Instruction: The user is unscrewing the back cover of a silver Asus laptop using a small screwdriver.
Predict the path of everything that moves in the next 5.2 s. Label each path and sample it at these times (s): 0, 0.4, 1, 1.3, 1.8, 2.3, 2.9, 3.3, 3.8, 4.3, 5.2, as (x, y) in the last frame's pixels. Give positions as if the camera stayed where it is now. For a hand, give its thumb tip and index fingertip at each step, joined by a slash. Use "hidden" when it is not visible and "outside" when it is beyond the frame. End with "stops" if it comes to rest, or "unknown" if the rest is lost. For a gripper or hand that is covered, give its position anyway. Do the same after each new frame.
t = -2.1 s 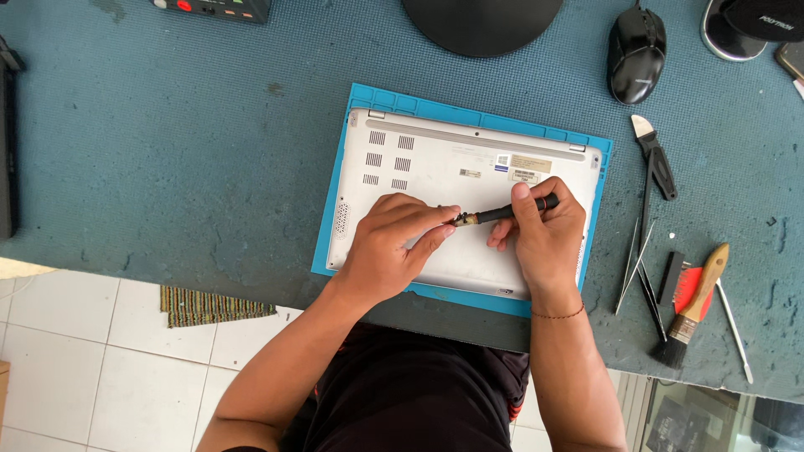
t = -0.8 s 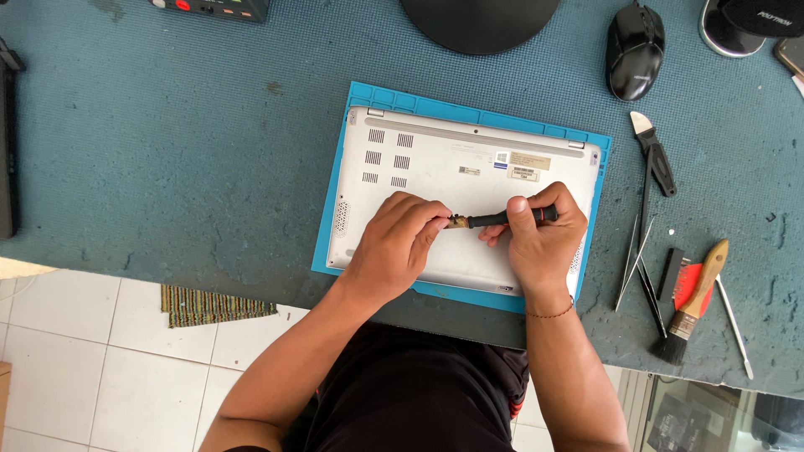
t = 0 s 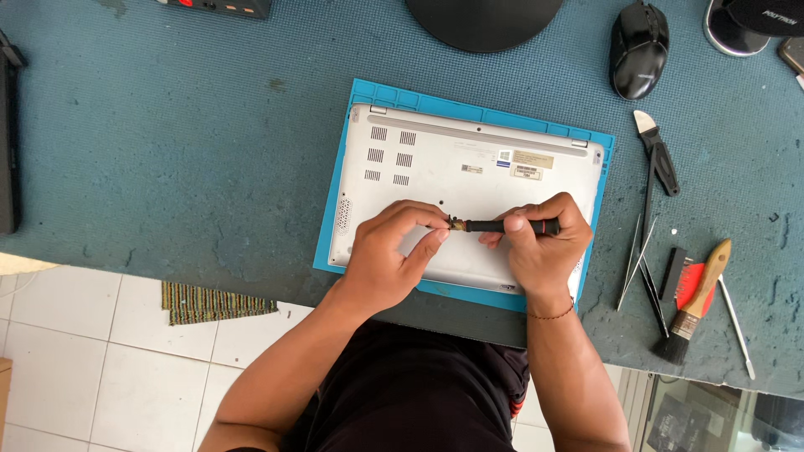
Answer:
black and red precision screwdriver: (494, 226) (495, 228) (494, 226) (495, 224) (491, 209) (485, 210) (472, 188) (467, 188) (465, 189) (442, 204) (464, 193)
left hand: (443, 231)/(445, 229) (444, 239)/(445, 231) (447, 242)/(447, 226) (445, 238)/(446, 224) (442, 230)/(446, 209) (442, 229)/(444, 218) (432, 223)/(420, 203) stops
right hand: (511, 218)/(521, 221) (520, 208)/(518, 219) (524, 204)/(520, 217) (522, 207)/(519, 213) (501, 205)/(527, 186) (489, 211)/(513, 182) (475, 183)/(496, 150) (467, 183)/(482, 150) (450, 184)/(475, 180) (448, 194)/(458, 201) (457, 196)/(464, 181)

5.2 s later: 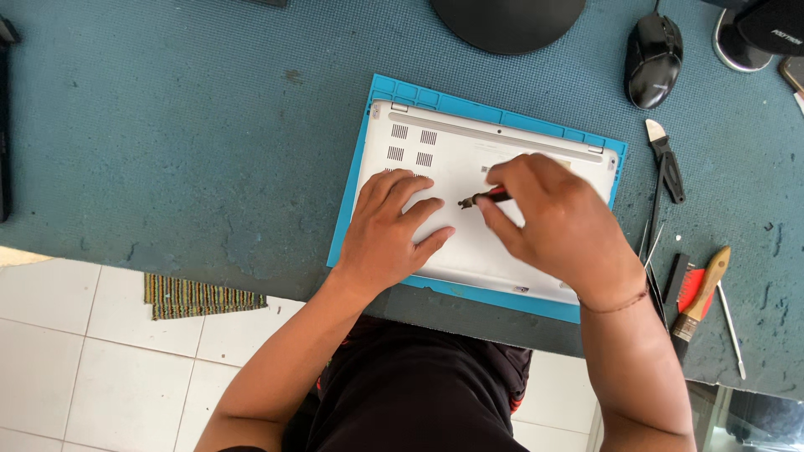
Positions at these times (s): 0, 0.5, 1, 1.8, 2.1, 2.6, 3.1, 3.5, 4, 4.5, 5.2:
right hand: (485, 197)/(493, 183) (481, 182)/(504, 178) (480, 188)/(498, 179) (473, 191)/(479, 186) (478, 189)/(481, 189) (479, 195)/(478, 189) (472, 193)/(473, 186) (475, 190)/(477, 185) (474, 193)/(470, 184) (469, 195)/(472, 176) (479, 194)/(477, 181)

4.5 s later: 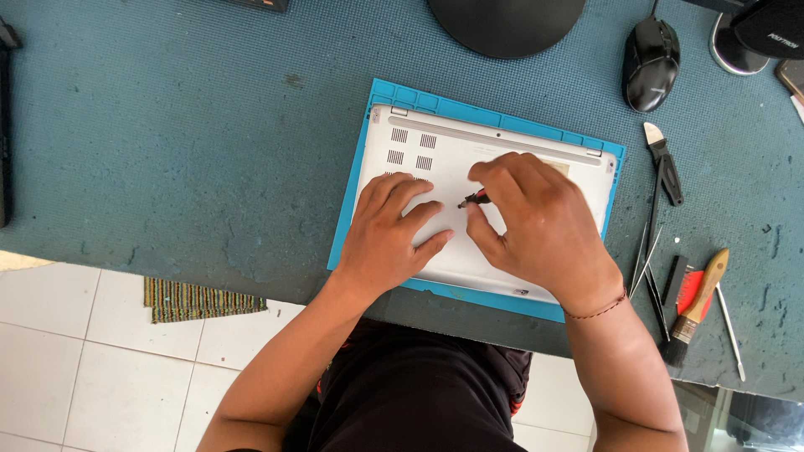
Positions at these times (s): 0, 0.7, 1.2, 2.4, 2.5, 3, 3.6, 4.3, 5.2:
black and red precision screwdriver: (482, 196) (486, 197) (488, 195) (540, 195) (541, 202) (539, 205) (550, 206) (624, 172) (627, 168)
tiny black screw: hidden hidden hidden (468, 205) (470, 211) (472, 212) (491, 206) hidden hidden
left hand: (449, 229)/(438, 208) (450, 229)/(439, 209) (450, 230)/(439, 208) (449, 229)/(440, 207) (450, 228)/(440, 207) (474, 219)/(481, 199) (489, 207)/(491, 205) (534, 117)/(537, 131) (575, 130)/(575, 138)
right hand: (470, 199)/(472, 180) (480, 197)/(477, 185) (483, 200)/(478, 178) (563, 181)/(582, 182) (565, 189)/(577, 191) (564, 185)/(570, 191) (585, 183)/(583, 189) (669, 161)/(659, 174) (667, 152)/(660, 165)

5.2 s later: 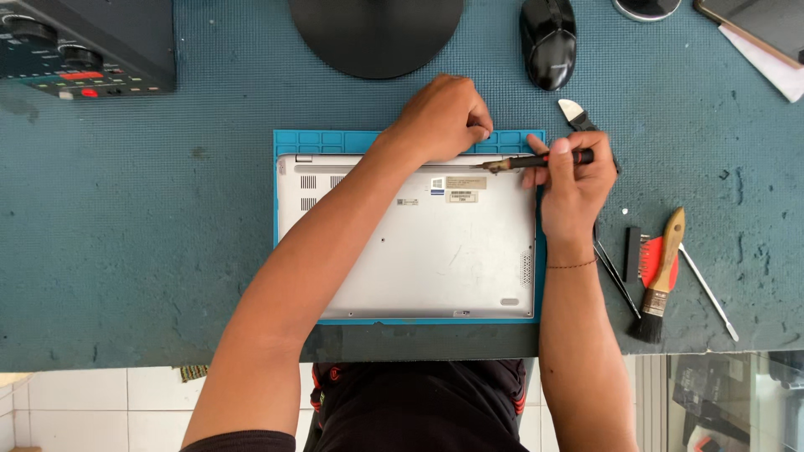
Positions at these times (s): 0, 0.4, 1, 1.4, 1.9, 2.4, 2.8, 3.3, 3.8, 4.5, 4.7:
black and red precision screwdriver: (533, 161) (578, 151) (512, 178) (515, 177) (508, 178) (581, 155) (579, 156) (589, 157) (594, 243) (577, 248) (578, 249)
left hand: (482, 130)/(484, 138) (500, 134)/(504, 145) (462, 186)/(468, 168) (469, 182)/(476, 179) (466, 180)/(470, 178) (485, 149)/(482, 152) (496, 140)/(496, 145) (437, 195)/(441, 154) (526, 316)/(522, 264) (510, 312)/(524, 247) (512, 314)/(524, 248)
right hand: (563, 138)/(565, 150) (620, 135)/(608, 154) (551, 144)/(545, 166) (557, 146)/(547, 178) (550, 145)/(542, 180) (638, 143)/(612, 170) (635, 141)/(610, 172) (635, 158)/(649, 159) (613, 233)/(631, 220) (559, 227)/(589, 239) (554, 223)/(593, 240)

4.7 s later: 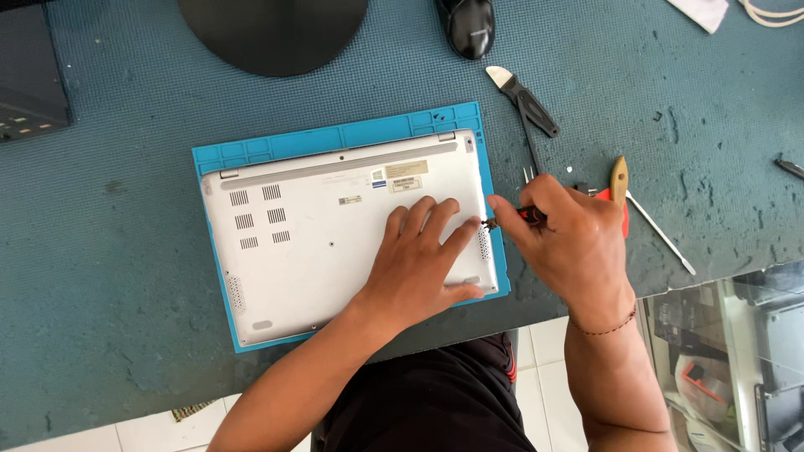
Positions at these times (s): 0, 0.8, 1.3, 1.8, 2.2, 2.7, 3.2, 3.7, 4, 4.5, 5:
right hand: (494, 193)/(533, 205) (514, 218)/(516, 221) (486, 215)/(528, 214) (486, 209)/(522, 210) (505, 226)/(507, 218) (480, 218)/(515, 220) (485, 217)/(514, 204) (492, 214)/(522, 207) (509, 225)/(508, 208) (493, 218)/(523, 213) (498, 215)/(524, 211)

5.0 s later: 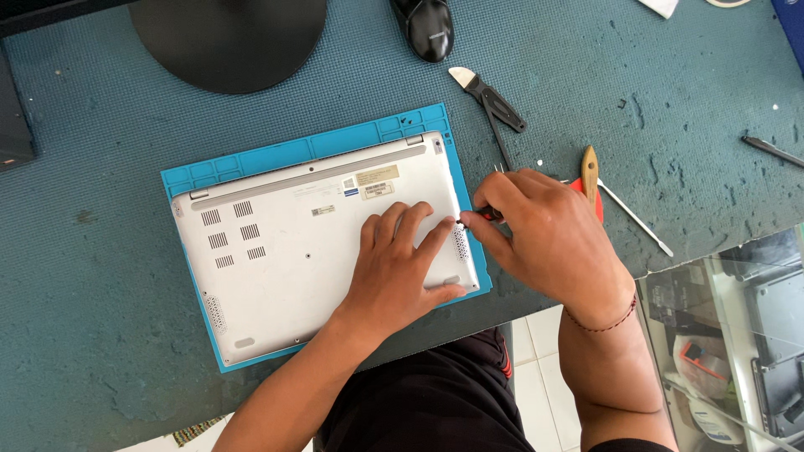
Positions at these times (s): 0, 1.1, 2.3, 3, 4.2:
right hand: (465, 214)/(491, 209) (484, 222)/(476, 205) (470, 209)/(476, 194) (472, 219)/(474, 194) (482, 217)/(475, 195)

